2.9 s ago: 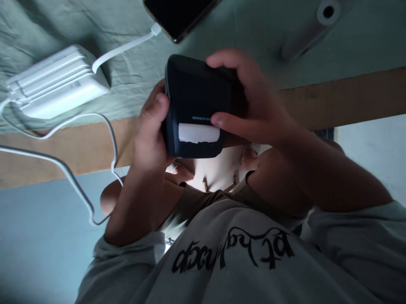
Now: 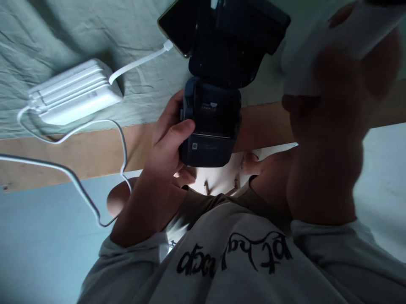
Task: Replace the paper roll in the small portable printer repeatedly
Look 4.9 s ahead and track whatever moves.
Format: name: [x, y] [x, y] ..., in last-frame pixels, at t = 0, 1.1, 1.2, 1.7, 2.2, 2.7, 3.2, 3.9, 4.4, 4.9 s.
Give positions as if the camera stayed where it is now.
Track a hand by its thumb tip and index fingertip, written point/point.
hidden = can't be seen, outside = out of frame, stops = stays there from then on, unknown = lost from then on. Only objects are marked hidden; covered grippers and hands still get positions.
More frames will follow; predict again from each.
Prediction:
white paper roll with narrow core: hidden [306, 51] [306, 58] [301, 65] [300, 70] [308, 65] [273, 87] [212, 125] [214, 125] [210, 146]
left hand: [191, 119]/[200, 102] [194, 118]/[201, 103] [195, 117]/[201, 103] [194, 118]/[200, 101] [193, 119]/[200, 100] [193, 119]/[201, 103] [193, 117]/[203, 104] [187, 120]/[198, 93] [207, 151]/[188, 80] [197, 119]/[198, 95]

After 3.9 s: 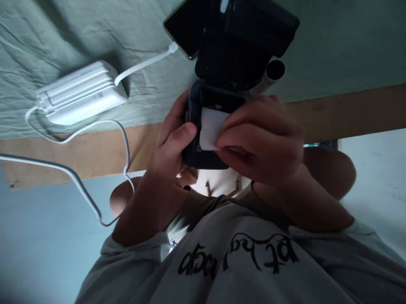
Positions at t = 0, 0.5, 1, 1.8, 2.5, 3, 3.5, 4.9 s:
dark portable printer: [216, 122] [215, 119] [216, 120] [215, 117] [214, 118] [214, 118] [217, 112] [215, 118]
white paper roll with narrow core: [217, 128] [217, 127] [213, 148] [212, 144] [213, 145] [213, 146] [215, 122] [321, 54]
left hand: [192, 123]/[203, 95] [210, 154]/[193, 83] [202, 122]/[203, 98] [180, 95]/[204, 95] [198, 118]/[207, 106] [186, 107]/[200, 107] [177, 97]/[202, 97] [186, 107]/[201, 103]
right hand: [217, 144]/[222, 145] [270, 108]/[295, 34] [225, 132]/[235, 84] [228, 131]/[239, 77] [225, 131]/[236, 82] [232, 130]/[241, 78] [265, 101]/[271, 58] [305, 75]/[322, 39]

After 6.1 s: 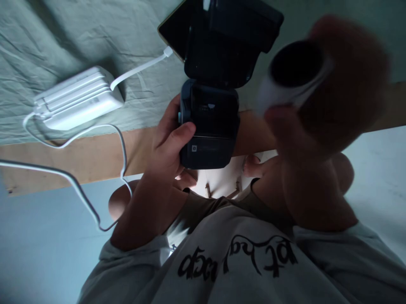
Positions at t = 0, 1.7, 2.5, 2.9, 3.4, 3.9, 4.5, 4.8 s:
thin paper roll with wide black core: hidden [209, 148] [204, 147] [211, 124] [217, 121] [298, 78] [261, 86] [261, 86]

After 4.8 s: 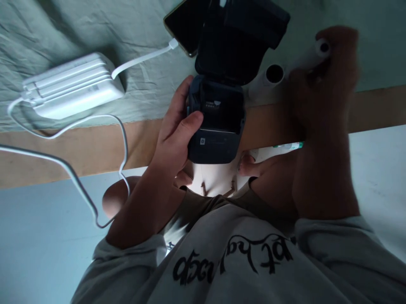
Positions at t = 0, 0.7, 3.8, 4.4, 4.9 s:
white paper roll with narrow core: [310, 57] [338, 54] [220, 146] [219, 143] [219, 143]
left hand: [199, 116]/[199, 80] [198, 119]/[198, 80] [206, 128]/[199, 89] [186, 94]/[202, 97] [185, 96]/[199, 108]
right hand: [302, 82]/[313, 42] [280, 96]/[315, 31] [232, 132]/[232, 94] [233, 131]/[232, 94] [237, 128]/[231, 93]

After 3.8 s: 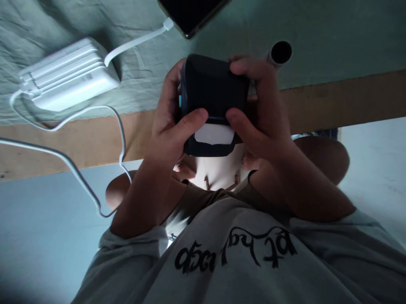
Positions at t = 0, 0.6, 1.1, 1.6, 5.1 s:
thin paper roll with wide black core: [277, 57] [277, 57] [277, 57] [277, 57] [279, 32]
left hand: [200, 115]/[193, 72] [175, 76]/[196, 81] [176, 80]/[192, 93] [177, 89]/[193, 95] unknown
right hand: [229, 120]/[228, 75] [230, 119]/[229, 74] [235, 115]/[227, 74] [235, 116]/[227, 74] [269, 82]/[281, 11]

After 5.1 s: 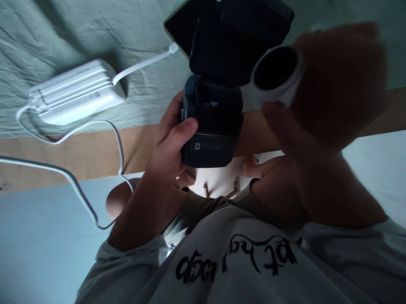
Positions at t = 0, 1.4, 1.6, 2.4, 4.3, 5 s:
thin paper roll with wide black core: [277, 78] [216, 145] [218, 149] [214, 147] [338, 32] [255, 79]
right hand: [269, 111]/[278, 58] [247, 114]/[238, 72] [222, 133]/[216, 87] [230, 125]/[216, 89] [335, 48]/[326, 1] [295, 70]/[320, 7]

